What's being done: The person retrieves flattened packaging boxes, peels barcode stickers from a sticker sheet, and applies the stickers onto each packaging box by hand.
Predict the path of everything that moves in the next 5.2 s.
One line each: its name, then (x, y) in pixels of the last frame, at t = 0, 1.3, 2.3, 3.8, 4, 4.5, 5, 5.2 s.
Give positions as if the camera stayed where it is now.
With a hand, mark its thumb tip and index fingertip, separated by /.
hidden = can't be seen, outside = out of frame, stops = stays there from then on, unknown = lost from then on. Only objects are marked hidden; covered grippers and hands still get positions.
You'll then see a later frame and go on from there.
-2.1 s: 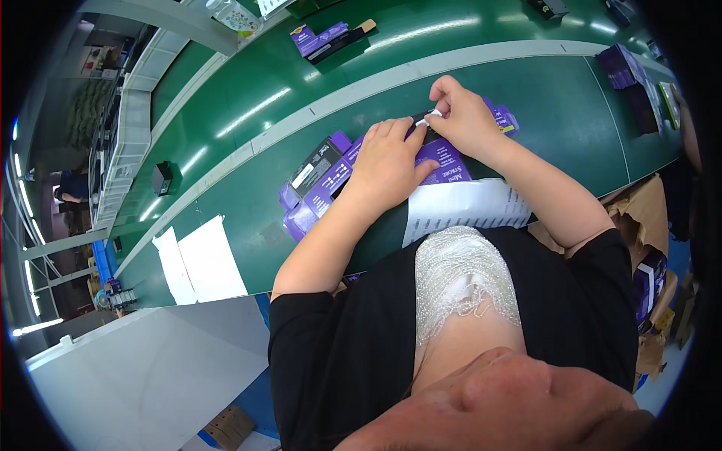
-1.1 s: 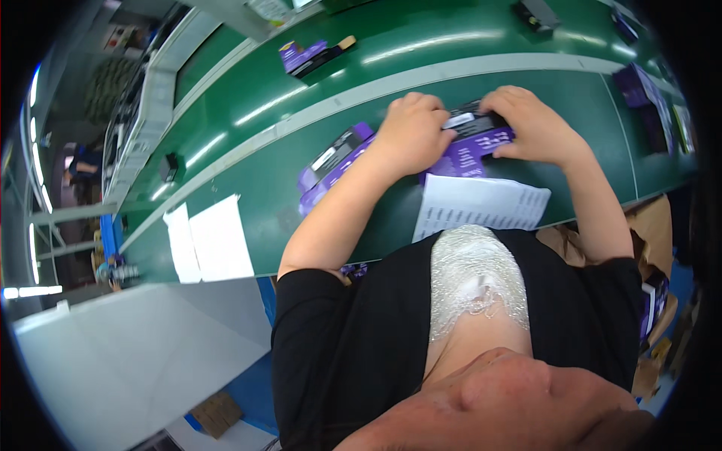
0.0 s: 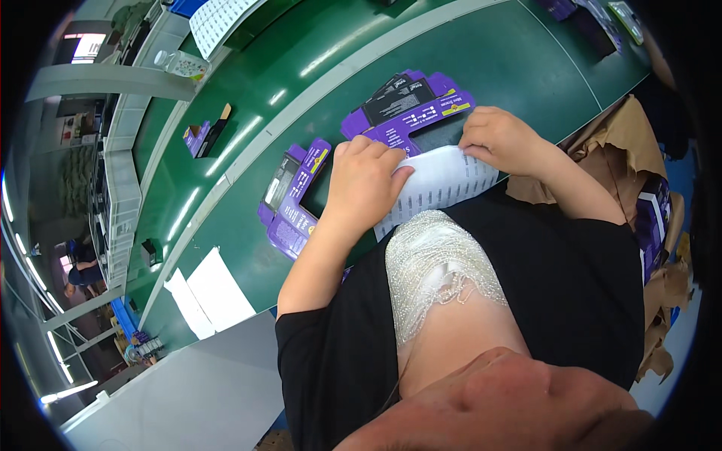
flattened purple packaging box: (400, 120) (397, 130) (404, 126) (303, 172) (289, 194) stops
small white barcode sticker: hidden (379, 113) (384, 112) hidden (269, 187) stops
small white barcode sticker: hidden (359, 65) (364, 70) (380, 99) (375, 114) stops
left hand: (407, 170)/(400, 158) (392, 154)/(370, 130) (400, 141)/(391, 109) (323, 176)/(275, 135) (378, 158)/(353, 127) (389, 160)/(365, 136) (394, 158)/(366, 125) (401, 152)/(375, 118)
right hand: (469, 152)/(466, 147) (385, 101)/(372, 62) (396, 95)/(376, 65) (381, 90)/(379, 72) (376, 105)/(368, 80) (375, 110)/(366, 86) (383, 104)/(365, 85) (403, 96)/(376, 81)

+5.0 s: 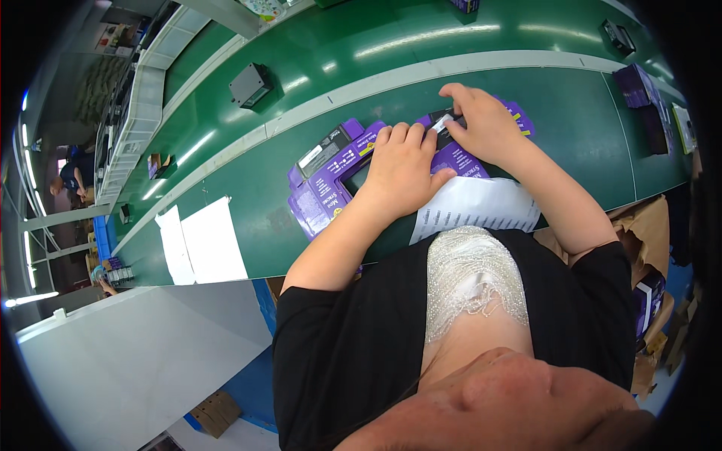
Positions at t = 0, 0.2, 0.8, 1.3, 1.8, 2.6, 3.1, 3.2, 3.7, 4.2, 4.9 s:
flattened purple packaging box: (453, 151) (457, 146) (459, 140) (333, 164) stops
small white barcode sticker: (441, 124) (442, 124) (454, 105) (376, 128) (312, 154) stops
small white barcode sticker: hidden hidden hidden hidden hidden (520, 148) (450, 112) (452, 114) stops
small white barcode sticker: hidden hidden hidden hidden hidden (526, 71) (453, 61) (451, 65) (447, 69) (442, 73) (452, 76)
left hand: (448, 173)/(433, 131) (457, 170)/(443, 128) (469, 156)/(449, 89) (340, 180)/(312, 136) (456, 186)/(458, 168) (441, 150)/(436, 132) (450, 165)/(434, 134) (452, 166)/(433, 136) (454, 169)/(432, 138) (453, 166)/(446, 125) (449, 154)/(434, 120)
right hand: (455, 118)/(446, 93) (476, 118)/(457, 93) (489, 145)/(448, 96) (537, 141)/(528, 115) (533, 198)/(532, 191) (529, 143)/(532, 85) (462, 103)/(467, 68) (462, 106)/(465, 70) (457, 112)/(460, 76) (461, 114)/(457, 78) (499, 146)/(469, 81)

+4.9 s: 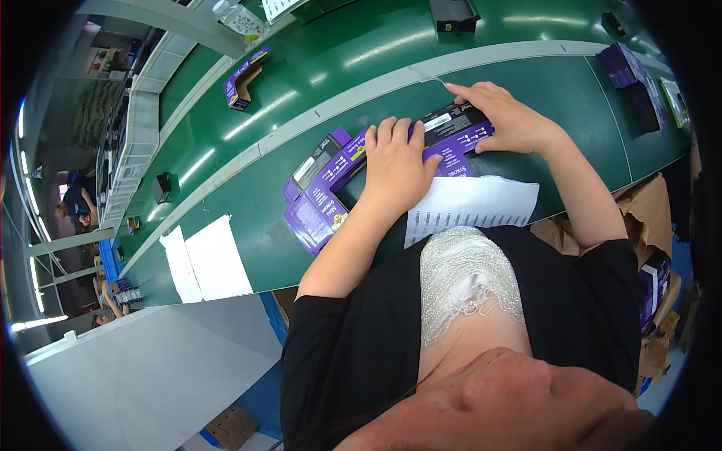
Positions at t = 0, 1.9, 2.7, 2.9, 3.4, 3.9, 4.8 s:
flattened purple packaging box: (444, 144) (325, 181) (325, 181) (325, 181) (325, 181) (325, 181) hidden
flattened purple packaging box: hidden (443, 148) (442, 149) (444, 145) (451, 143) (449, 144) (328, 175)
small white barcode sticker: (437, 122) (304, 172) (304, 172) (304, 172) (304, 172) (304, 172) hidden
small white barcode sticker: (432, 79) (429, 120) (427, 124) (429, 123) (431, 123) (443, 119) (303, 163)
left hand: (435, 158)/(418, 125) (446, 173)/(415, 137) (447, 169)/(424, 129) (448, 168)/(424, 129) (458, 156)/(436, 118) (439, 145)/(425, 113) (317, 168)/(307, 152)
right hand: (485, 143)/(448, 83) (430, 113)/(442, 100) (434, 120)/(440, 104) (440, 112)/(442, 95) (450, 106)/(447, 91) (487, 148)/(473, 121) (345, 210)/(351, 193)

